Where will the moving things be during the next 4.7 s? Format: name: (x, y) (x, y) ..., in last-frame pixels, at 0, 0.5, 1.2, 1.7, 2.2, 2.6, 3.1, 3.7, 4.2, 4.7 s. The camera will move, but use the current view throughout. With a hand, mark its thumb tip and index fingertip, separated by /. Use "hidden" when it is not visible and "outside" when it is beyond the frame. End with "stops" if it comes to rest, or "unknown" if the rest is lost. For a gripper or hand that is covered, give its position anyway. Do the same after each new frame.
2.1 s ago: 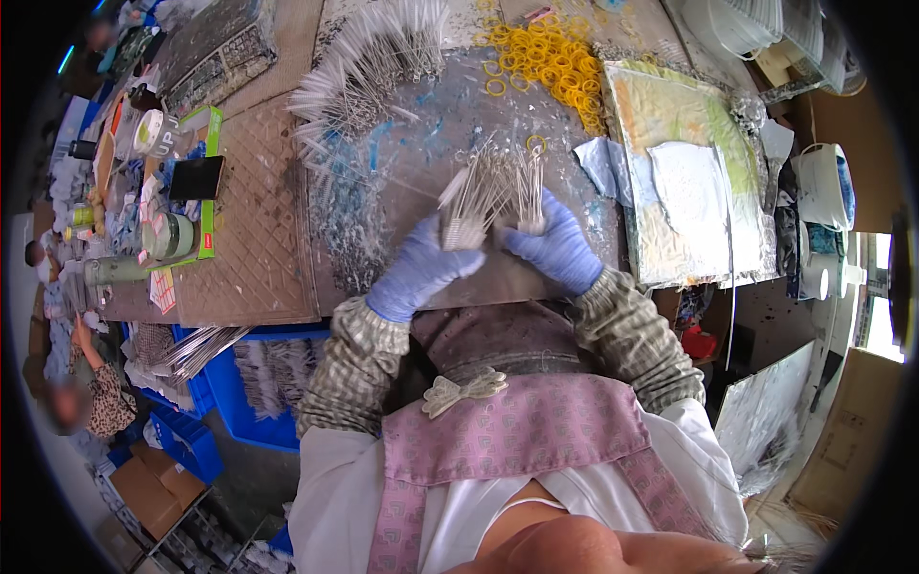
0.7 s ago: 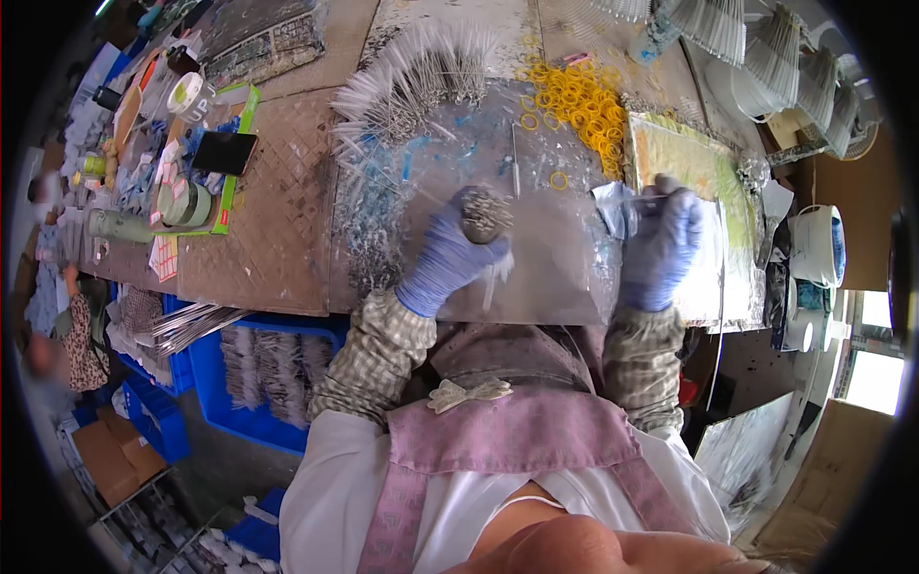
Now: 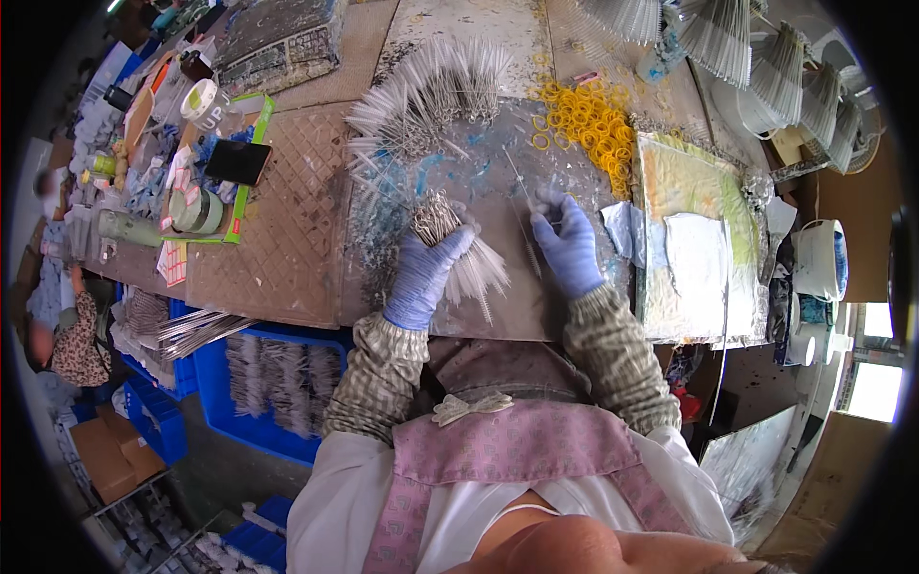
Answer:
bundle of thin wire-handled white brushes: (454, 244) (458, 247) (523, 256) (538, 258) (533, 264) (542, 246) (529, 241) (529, 245) (514, 240) (503, 240)
single thin wire-handled brush: (518, 181) (532, 215) hidden hidden hidden hidden hidden hidden hidden hidden
left hand: (471, 228)/(460, 207) (475, 232)/(467, 210) (536, 299)/(528, 235) (546, 301)/(540, 217) (535, 309)/(531, 236) (544, 305)/(537, 238) (491, 276)/(483, 245) (556, 288)/(538, 233) (542, 255)/(532, 216) (524, 280)/(504, 213)
right hand: (530, 218)/(537, 196) (530, 235)/(532, 219) (509, 292)/(533, 222) (522, 288)/(539, 222) (518, 291)/(533, 231) (554, 285)/(543, 231) (543, 276)/(563, 243) (515, 281)/(537, 223) (523, 309)/(503, 226) (494, 293)/(516, 216)

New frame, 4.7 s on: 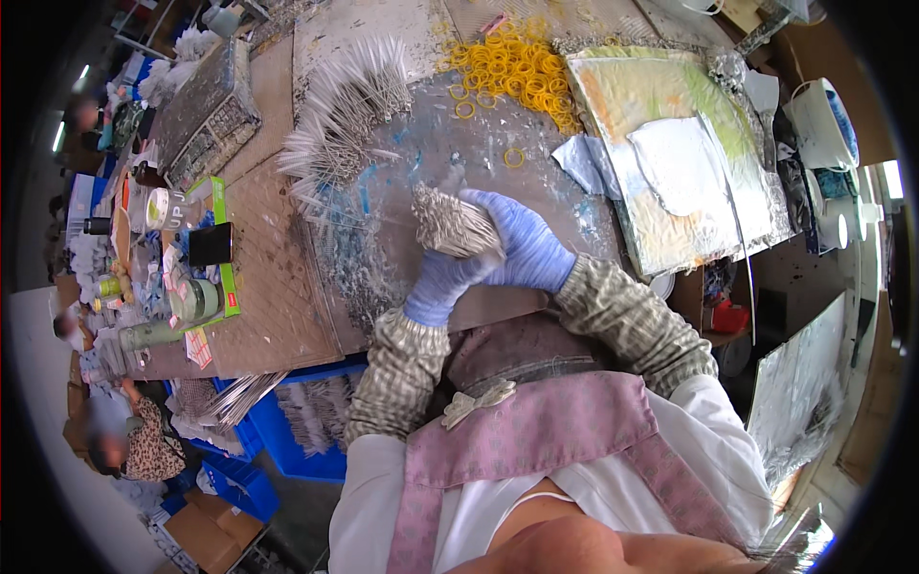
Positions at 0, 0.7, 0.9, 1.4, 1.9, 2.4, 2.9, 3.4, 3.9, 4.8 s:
bundle of thin wire-handled white brushes: (458, 225) (469, 229) (472, 232) (467, 227) (482, 213) (511, 203) hidden hidden hidden hidden
left hand: (490, 259)/(455, 196) (516, 259)/(490, 203) (521, 253)/(474, 185) (449, 254)/(454, 208) (519, 245)/(462, 171) (536, 218)/(509, 161) (534, 207)/(513, 172) (545, 223)/(528, 190) (537, 204)/(520, 172) (542, 237)/(524, 198)
right hand: (465, 281)/(464, 196) (488, 294)/(468, 214) (481, 284)/(487, 186) (476, 281)/(476, 195) (479, 265)/(482, 181) (487, 254)/(487, 186) (419, 258)/(389, 143) (409, 287)/(397, 171) (405, 239)/(412, 133) (422, 280)/(430, 176)

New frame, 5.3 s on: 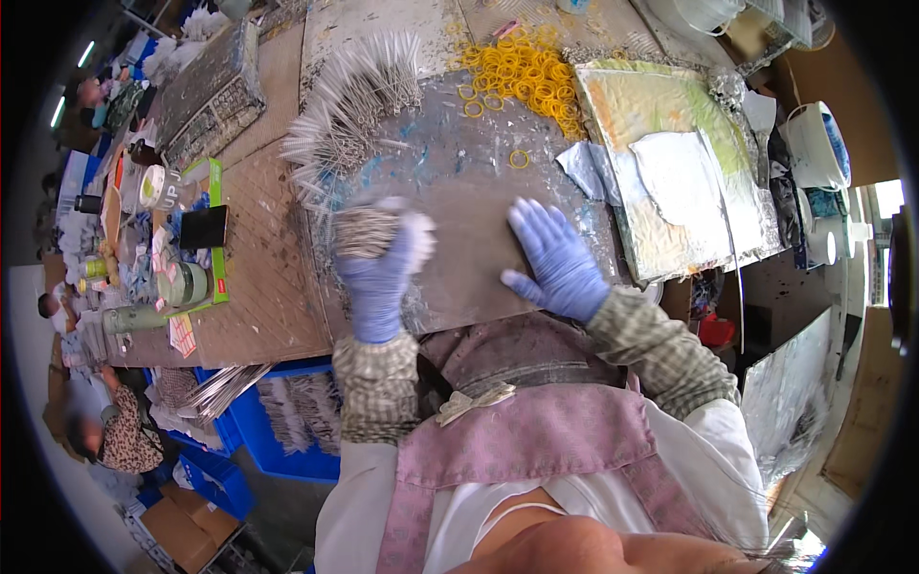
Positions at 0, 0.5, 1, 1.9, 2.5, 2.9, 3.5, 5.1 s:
bundle of thin wire-handled white brushes: (379, 234) (430, 243) (463, 238) (458, 221) (482, 231) (482, 228) (496, 222) (508, 223)
left hand: (417, 229)/(403, 197) (469, 244)/(435, 197) (503, 259)/(480, 210) (495, 253)/(474, 204) (515, 258)/(480, 205) (513, 248)/(480, 199) (524, 244)/(484, 195) (540, 257)/(486, 181)
right hand: (499, 271)/(510, 199) (463, 293)/(471, 213) (483, 294)/(470, 219) (467, 272)/(468, 203) (481, 267)/(484, 196) (481, 259)/(486, 192) (485, 251)/(484, 199) (495, 262)/(490, 195)

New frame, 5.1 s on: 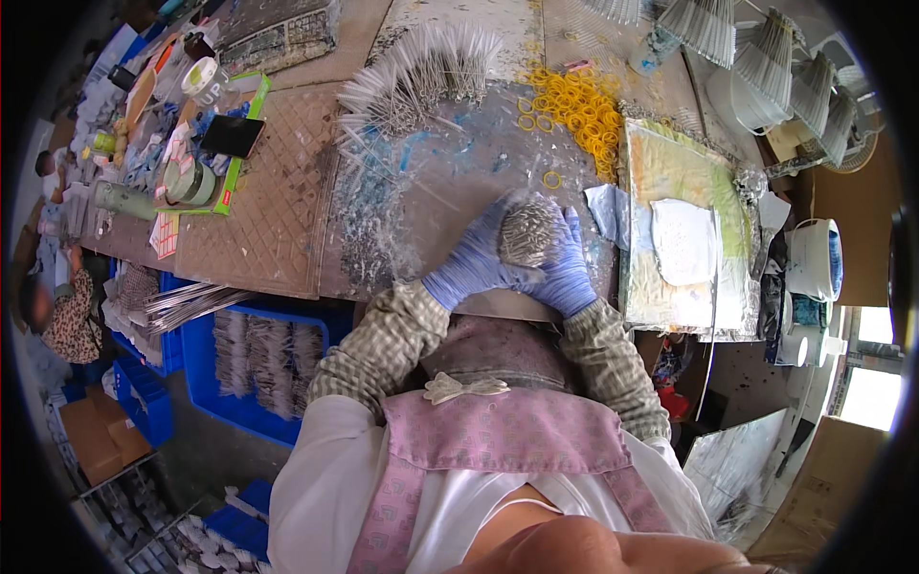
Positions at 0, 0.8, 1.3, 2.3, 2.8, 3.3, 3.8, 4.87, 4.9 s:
bundle of thin wire-handled white brushes: (527, 234) (525, 237) (513, 228) (493, 225) (494, 234) (517, 231) (492, 235) (517, 227) (514, 224)
left hand: (548, 272)/(524, 189) (538, 265)/(538, 201) (546, 262)/(532, 190) (527, 272)/(514, 214) (518, 270)/(506, 215) (544, 257)/(523, 198) (522, 278)/(518, 202) (544, 273)/(526, 201) (545, 275)/(527, 204)
right hand: (499, 268)/(517, 204) (500, 265)/(526, 212) (499, 285)/(523, 203) (484, 282)/(496, 213) (482, 275)/(516, 207) (492, 282)/(526, 203) (485, 290)/(504, 211) (495, 259)/(524, 202) (494, 258)/(519, 204)

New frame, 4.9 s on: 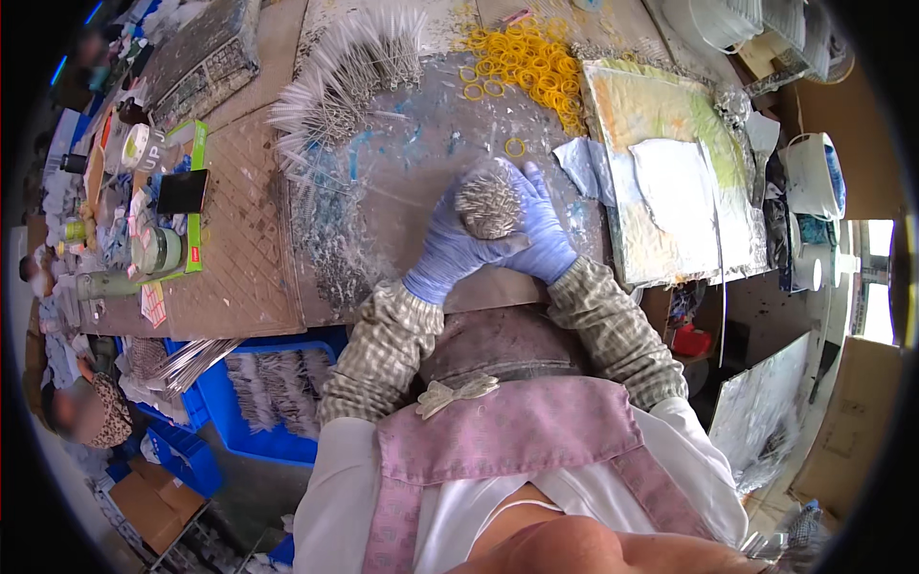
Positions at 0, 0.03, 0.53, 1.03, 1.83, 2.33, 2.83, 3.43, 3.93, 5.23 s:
bundle of thin wire-handled white brushes: (487, 205) (483, 203) (516, 199) hidden hidden hidden (472, 208) (457, 228) (465, 225) (476, 201)
left hand: (524, 251)/(489, 176) (526, 252)/(490, 179) (551, 223)/(515, 156) (520, 233)/(499, 195) (523, 204)/(501, 169) (509, 248)/(487, 208) (512, 219)/(494, 178) (491, 229)/(464, 166) (500, 248)/(481, 182) (518, 242)/(483, 175)
right hand: (474, 243)/(489, 176) (471, 242)/(484, 179) (477, 236)/(492, 184) (408, 298)/(406, 168) (433, 246)/(459, 131) (426, 306)/(429, 177) (479, 281)/(512, 147) (479, 298)/(468, 201) (479, 291)/(465, 210) (469, 245)/(487, 172)

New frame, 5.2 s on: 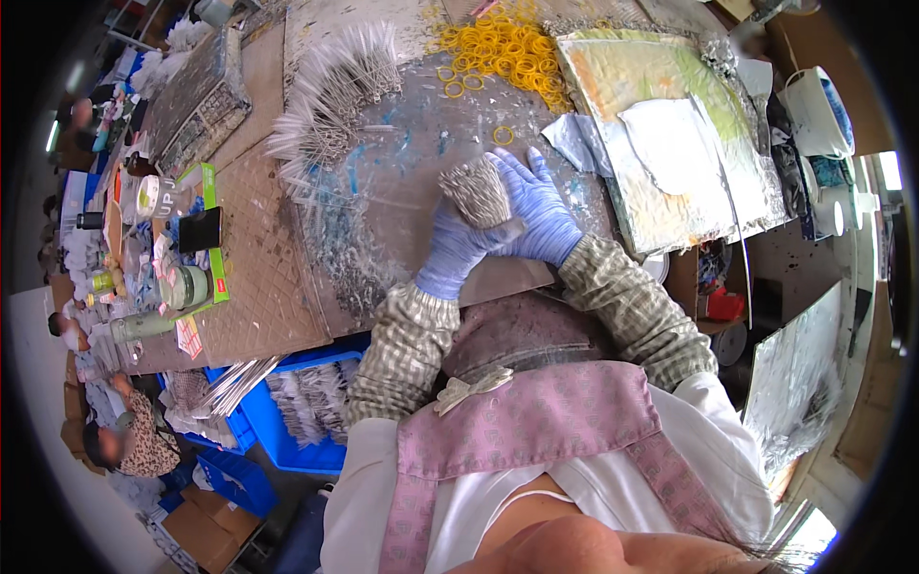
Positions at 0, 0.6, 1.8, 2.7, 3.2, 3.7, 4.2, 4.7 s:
bundle of thin wire-handled white brushes: (477, 194) (504, 190) (500, 177) (693, 126) hidden hidden hidden hidden
left hand: (522, 227)/(480, 167) (535, 201)/(525, 175) (534, 187)/(521, 161) (718, 150)/(716, 123) (712, 152)/(709, 130) (721, 149)/(720, 127) (715, 148)/(711, 131) (710, 144)/(706, 128)
right hand: (477, 237)/(483, 163) (497, 246)/(513, 160) (490, 245)/(510, 141) (682, 165)/(696, 138) (685, 173)/(695, 145) (686, 172)/(696, 143) (689, 169)/(694, 142) (682, 166)/(686, 143)

